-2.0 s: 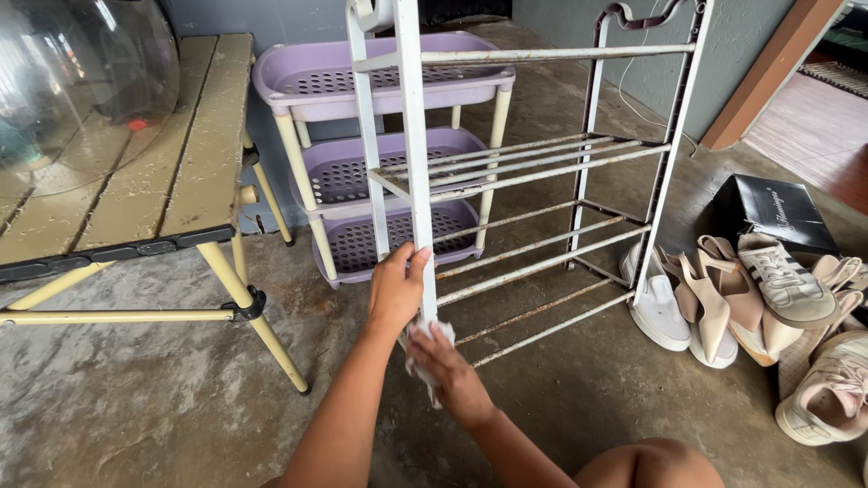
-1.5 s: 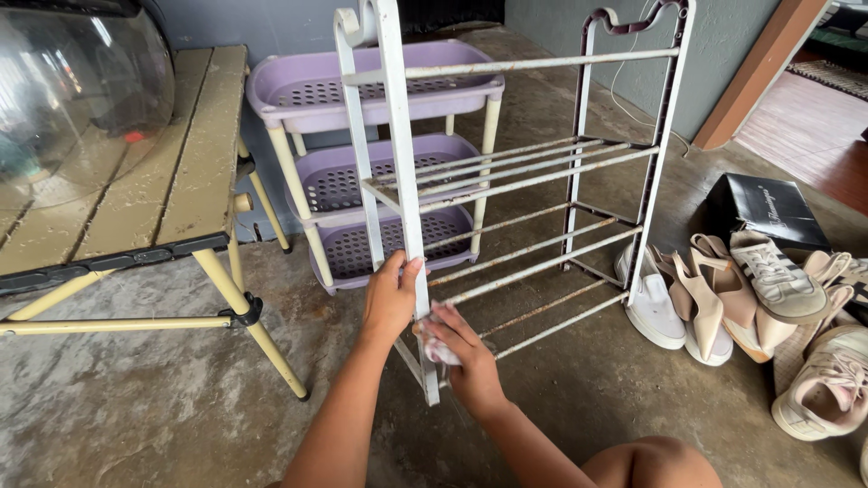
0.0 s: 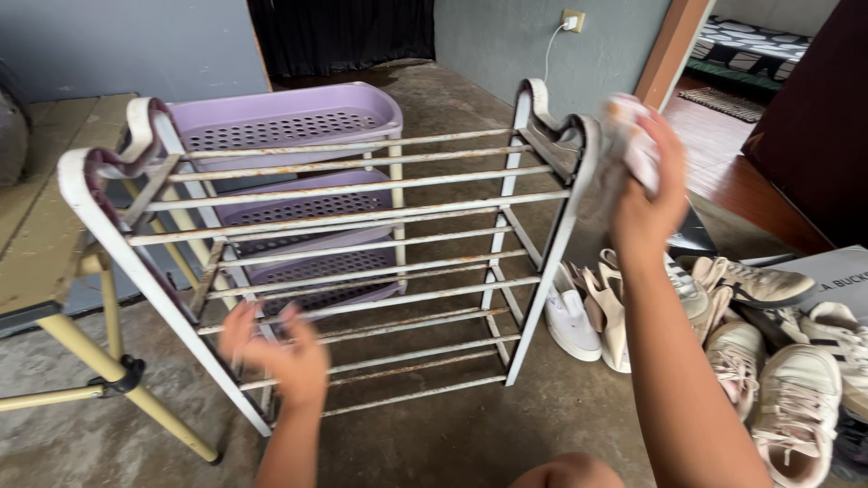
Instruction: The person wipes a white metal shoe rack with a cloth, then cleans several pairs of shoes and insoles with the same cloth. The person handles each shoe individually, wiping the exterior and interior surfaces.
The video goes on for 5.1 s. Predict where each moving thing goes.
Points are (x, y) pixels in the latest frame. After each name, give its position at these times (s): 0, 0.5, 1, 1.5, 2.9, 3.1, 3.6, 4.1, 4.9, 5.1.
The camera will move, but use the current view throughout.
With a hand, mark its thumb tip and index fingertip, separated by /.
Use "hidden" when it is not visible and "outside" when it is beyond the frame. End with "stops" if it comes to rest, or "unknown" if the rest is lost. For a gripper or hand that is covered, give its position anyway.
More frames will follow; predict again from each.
white metal shoe rack: (364, 258) (364, 257) (361, 254) (354, 254) (372, 250) (386, 253) (394, 254) (386, 257) (462, 287) (492, 285)
white patterned cleaning cloth: (629, 142) (569, 219) (600, 293) (545, 128) (537, 286) (532, 313) (514, 383) (566, 316) (679, 302) (715, 311)
left hand: (287, 308)/(256, 303) (533, 182)/(530, 166) (536, 189)/(520, 198) (539, 194)/(520, 199) (538, 195)/(520, 204) (540, 196)/(521, 202) (542, 198)/(524, 202) (522, 229)/(532, 191) (270, 297)/(249, 277) (289, 283)/(267, 256)
right hand: (632, 168)/(640, 122) (565, 231)/(568, 197) (608, 298)/(604, 281) (548, 109)/(550, 99) (539, 304)/(539, 281) (534, 330)/(533, 309) (519, 378)/(516, 367) (576, 314)/(576, 309) (667, 278)/(670, 281) (706, 286)/(706, 284)

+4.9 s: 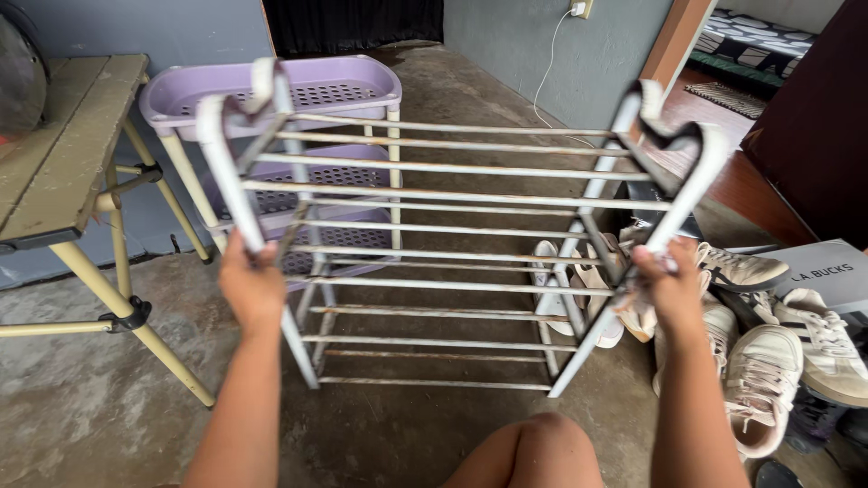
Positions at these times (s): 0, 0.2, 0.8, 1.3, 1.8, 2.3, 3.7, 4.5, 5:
white metal shoe rack: (445, 244) (470, 241) (546, 194) (588, 223) (535, 190) (504, 197) (450, 193) (452, 202) (450, 200)
white patterned cleaning cloth: (648, 274) (679, 282) (832, 237) (855, 248) (620, 166) (487, 183) (585, 143) (416, 110) (415, 118)
left hand: (270, 247)/(252, 228) (288, 234)/(269, 207) (340, 171)/(317, 143) (447, 183)/(410, 150) (516, 256)/(515, 216) (463, 272)/(469, 249) (421, 157)/(410, 128) (419, 168)/(411, 131) (417, 166)/(409, 134)
right hand: (639, 250)/(642, 254) (673, 259)/(673, 257) (829, 230)/(851, 227) (793, 225)/(817, 236) (587, 139)/(608, 159) (472, 176)/(491, 160) (491, 126)/(504, 120) (434, 147)/(422, 98) (423, 143)/(411, 78)

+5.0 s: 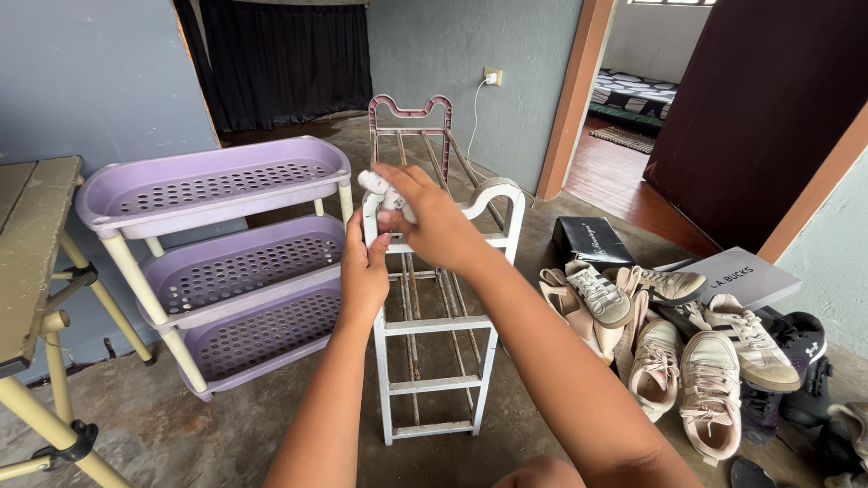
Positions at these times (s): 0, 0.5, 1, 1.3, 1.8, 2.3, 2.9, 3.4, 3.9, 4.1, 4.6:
white patterned cleaning cloth: (385, 194) (464, 203) (526, 210) (544, 238) (503, 201) (451, 249) (390, 231) (382, 234) (365, 189) (401, 229) (431, 315)
left hand: (385, 234)/(374, 205) (386, 236)/(376, 208) (385, 234)/(374, 208) (386, 235)/(375, 208) (388, 235)/(376, 209) (385, 239)/(373, 206) (385, 251)/(370, 202) (379, 259)/(363, 208) (380, 279)/(351, 241) (328, 265)/(322, 248) (382, 292)/(379, 267)
right hand: (394, 215)/(378, 160) (508, 200)/(464, 190) (523, 207)/(517, 215) (535, 248)/(545, 224) (494, 230)/(500, 202) (445, 249)/(456, 225) (375, 239)/(395, 213) (383, 252)/(387, 219) (395, 207)/(368, 183) (378, 260)/(353, 251) (440, 321)/(433, 296)

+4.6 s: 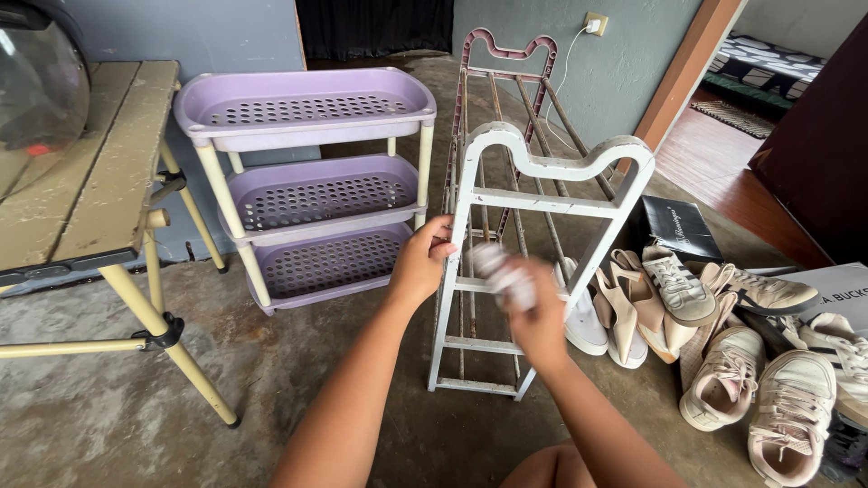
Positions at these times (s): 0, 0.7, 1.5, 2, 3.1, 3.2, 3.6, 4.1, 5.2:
white patterned cleaning cloth: (505, 275) (470, 235) (541, 231) (507, 241) (556, 282) (547, 274) (456, 277) (521, 283) (558, 271)
left hand: (454, 243)/(455, 217) (442, 254)/(453, 222) (447, 244)/(448, 224) (445, 247)/(449, 224) (452, 245)/(452, 232) (451, 244)/(452, 231) (449, 245)/(449, 233) stops
right hand: (513, 283)/(511, 256) (471, 235)/(470, 215) (566, 219)/(556, 206) (523, 221)/(534, 206) (571, 315)/(563, 281) (557, 309)/(552, 270) (478, 306)/(463, 266) (552, 299)/(537, 280) (557, 312)/(545, 281)

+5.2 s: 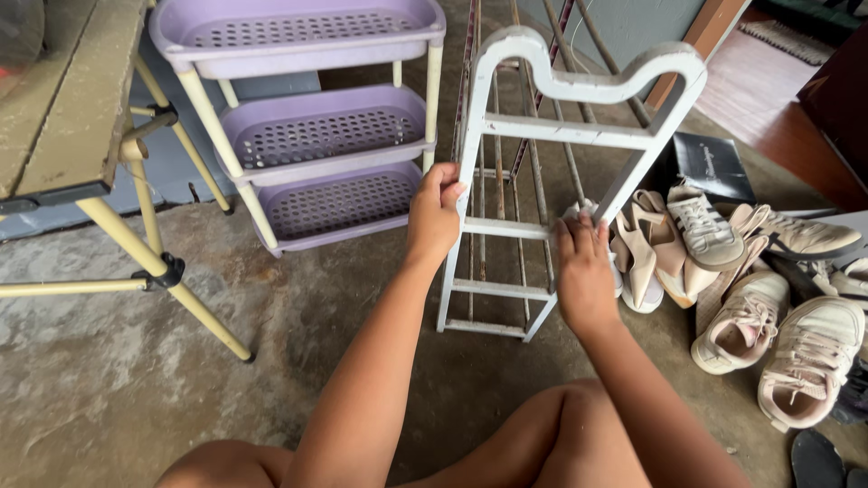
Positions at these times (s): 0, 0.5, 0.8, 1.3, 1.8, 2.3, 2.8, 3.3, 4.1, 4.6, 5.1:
white patterned cleaning cloth: (579, 213) (489, 187) (571, 165) (645, 179) (573, 269) (580, 285) (470, 243) (453, 277) (458, 273) (469, 322) (451, 318)
right hand: (574, 257)/(563, 223) (515, 168)/(502, 157) (587, 168)/(581, 149) (633, 195)/(672, 153) (560, 275)/(578, 252) (568, 296)/(586, 283) (469, 249)/(464, 245) (467, 301)/(454, 276) (454, 287)/(463, 258) (470, 317)/(477, 301) (453, 331)/(448, 311)

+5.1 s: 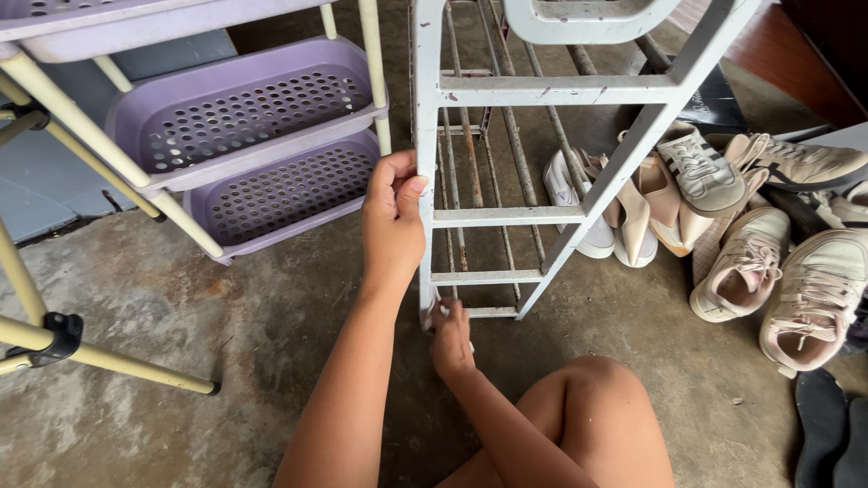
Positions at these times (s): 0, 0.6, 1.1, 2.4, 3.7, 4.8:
white metal shoe rack: (522, 115) (524, 116) (521, 115) (522, 111) (608, 139) (447, 108)
white patterned cleaning cloth: (437, 316) (479, 294) (555, 310) (489, 316) (608, 284) (492, 264)
left hand: (418, 176)/(421, 159) (421, 175)/(421, 158) (421, 174)/(421, 158) (419, 170)/(420, 154) (613, 212)/(600, 193) (422, 178)/(344, 159)
right hand: (442, 329)/(432, 308) (480, 308)/(474, 300) (514, 317)/(515, 305) (512, 327)/(479, 303) (594, 271)/(599, 235) (474, 245)/(473, 226)

